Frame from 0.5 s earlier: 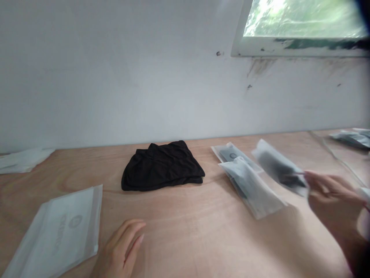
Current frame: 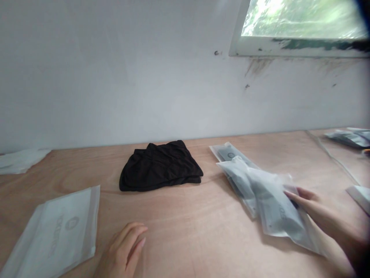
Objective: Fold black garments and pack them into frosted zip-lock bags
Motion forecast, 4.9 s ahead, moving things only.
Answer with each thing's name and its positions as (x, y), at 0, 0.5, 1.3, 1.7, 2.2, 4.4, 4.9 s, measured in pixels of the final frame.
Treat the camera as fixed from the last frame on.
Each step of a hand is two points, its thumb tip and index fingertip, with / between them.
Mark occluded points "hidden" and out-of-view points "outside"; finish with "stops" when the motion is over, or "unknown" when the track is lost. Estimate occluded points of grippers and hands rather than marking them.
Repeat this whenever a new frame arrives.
frosted zip-lock bag with black garment inside: (282, 210) (257, 186) (258, 192) stops
black garment: (162, 165) (162, 165) (165, 239) (172, 242) (175, 258) (158, 226) (163, 225)
frosted zip-lock bag: (61, 232) (61, 232) (61, 232) (61, 232) (61, 232) (61, 232) (53, 241)
left hand: (143, 239)/(147, 231) (143, 234)/(150, 229) (121, 253)/(132, 234) (139, 209)/(137, 197) (139, 268)/(143, 253) (161, 227)/(158, 204) (90, 218)/(91, 221)
right hand: (283, 187)/(282, 186) (253, 170)/(254, 169) (221, 212)/(219, 211) (194, 186)/(185, 173) (212, 226)/(213, 226) (180, 209)/(174, 205) unknown

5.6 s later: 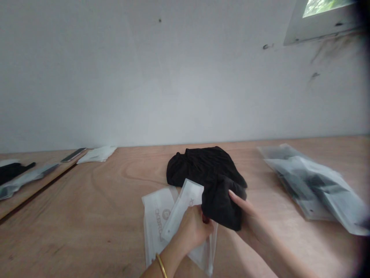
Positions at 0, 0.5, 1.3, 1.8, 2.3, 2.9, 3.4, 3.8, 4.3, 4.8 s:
black garment: (223, 203) (223, 206) (215, 206) (238, 239) hidden hidden hidden hidden hidden hidden
frosted zip-lock bag: (188, 216) (193, 206) (222, 205) (255, 232) (364, 214) (345, 197) stops
black garment: (202, 165) (202, 165) (202, 165) (202, 165) (202, 165) (202, 166) (212, 206) (212, 202) (218, 197) (212, 196)
left hand: (212, 220)/(213, 222) (213, 214)/(214, 223) (231, 235)/(233, 243) (207, 200)/(210, 203) (195, 216)/(197, 201) (174, 188)/(181, 187) (187, 169)/(185, 165) (183, 206)/(186, 204) (179, 197)/(182, 201) (180, 197)/(187, 198)
right hand: (228, 192)/(222, 186) (217, 208)/(215, 197) (237, 240)/(234, 241) (274, 255)/(257, 232) (342, 229)/(324, 202) (244, 190)/(235, 191) (237, 174)/(228, 170) (249, 209)/(243, 204) (261, 199)/(253, 200) (236, 205)/(225, 192)

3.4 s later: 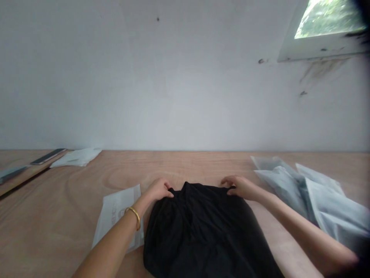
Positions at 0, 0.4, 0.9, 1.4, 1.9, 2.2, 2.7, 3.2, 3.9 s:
black garment: (205, 230) (206, 230) (213, 223) (206, 221) (239, 220) (246, 271) (244, 257) (219, 245) (206, 244)
frosted zip-lock bag: (118, 216) (118, 216) (118, 216) (118, 216) (118, 216) (118, 216) (118, 216) (167, 234) (192, 243)
left hand: (178, 182)/(176, 176) (171, 227)/(175, 224) (167, 214)/(170, 220) (168, 214)/(176, 215) (214, 220)/(204, 199) unknown
right hand: (230, 188)/(220, 182) (243, 230)/(237, 224) (256, 219)/(248, 219) (229, 225)/(218, 209) (227, 255)/(224, 233) outside (237, 232)/(226, 219) (221, 224)/(212, 213) (200, 241)/(196, 246)

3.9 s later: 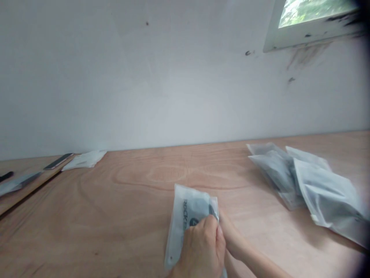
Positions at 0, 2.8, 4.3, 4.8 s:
frosted zip-lock bag: (193, 220) (246, 160) (196, 228) (183, 222)
left hand: (217, 225)/(222, 236) (212, 225)/(214, 219) (184, 190)/(187, 198) (166, 188)/(168, 195)
right hand: (200, 218)/(197, 223) (240, 174)/(239, 173) (197, 195)/(195, 194) (220, 204)/(211, 205)

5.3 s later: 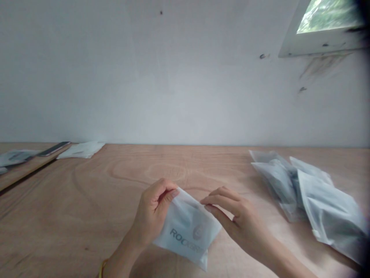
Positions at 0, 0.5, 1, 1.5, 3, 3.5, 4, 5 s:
black garment: hidden hidden hidden (196, 202) (217, 224) (216, 232) (215, 231) (194, 227)
frosted zip-lock bag: (188, 229) (187, 228) (199, 211) (127, 193) (115, 200) stops
left hand: (176, 189)/(179, 197) (177, 188)/(178, 196) (185, 206)/(179, 197) (115, 184)/(111, 179) (171, 228)/(175, 225) (152, 237)/(151, 239) (154, 215)/(153, 199) (198, 247)/(198, 219)
right hand: (208, 206)/(199, 207) (204, 208)/(199, 209) (202, 196)/(192, 197) (230, 183)/(227, 173) (263, 265)/(257, 266) outside outside/(277, 244) unknown

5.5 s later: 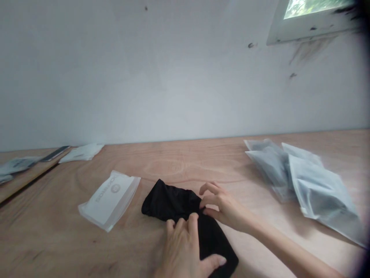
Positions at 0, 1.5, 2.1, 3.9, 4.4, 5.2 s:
black garment: (192, 216) (203, 197) (204, 178) (189, 168) stops
frosted zip-lock bag: (110, 199) (110, 199) (110, 199) (116, 206) (135, 228) (105, 206)
left hand: (212, 253)/(200, 221) (154, 228)/(161, 224) (151, 149)/(151, 150) (102, 203)/(90, 200) (115, 235)/(113, 223) (80, 207)/(78, 210)
right hand: (206, 210)/(198, 212) (256, 229)/(249, 217) (244, 135)/(241, 131) (231, 202)/(226, 192) (160, 182)/(159, 173) (242, 222)/(224, 219)

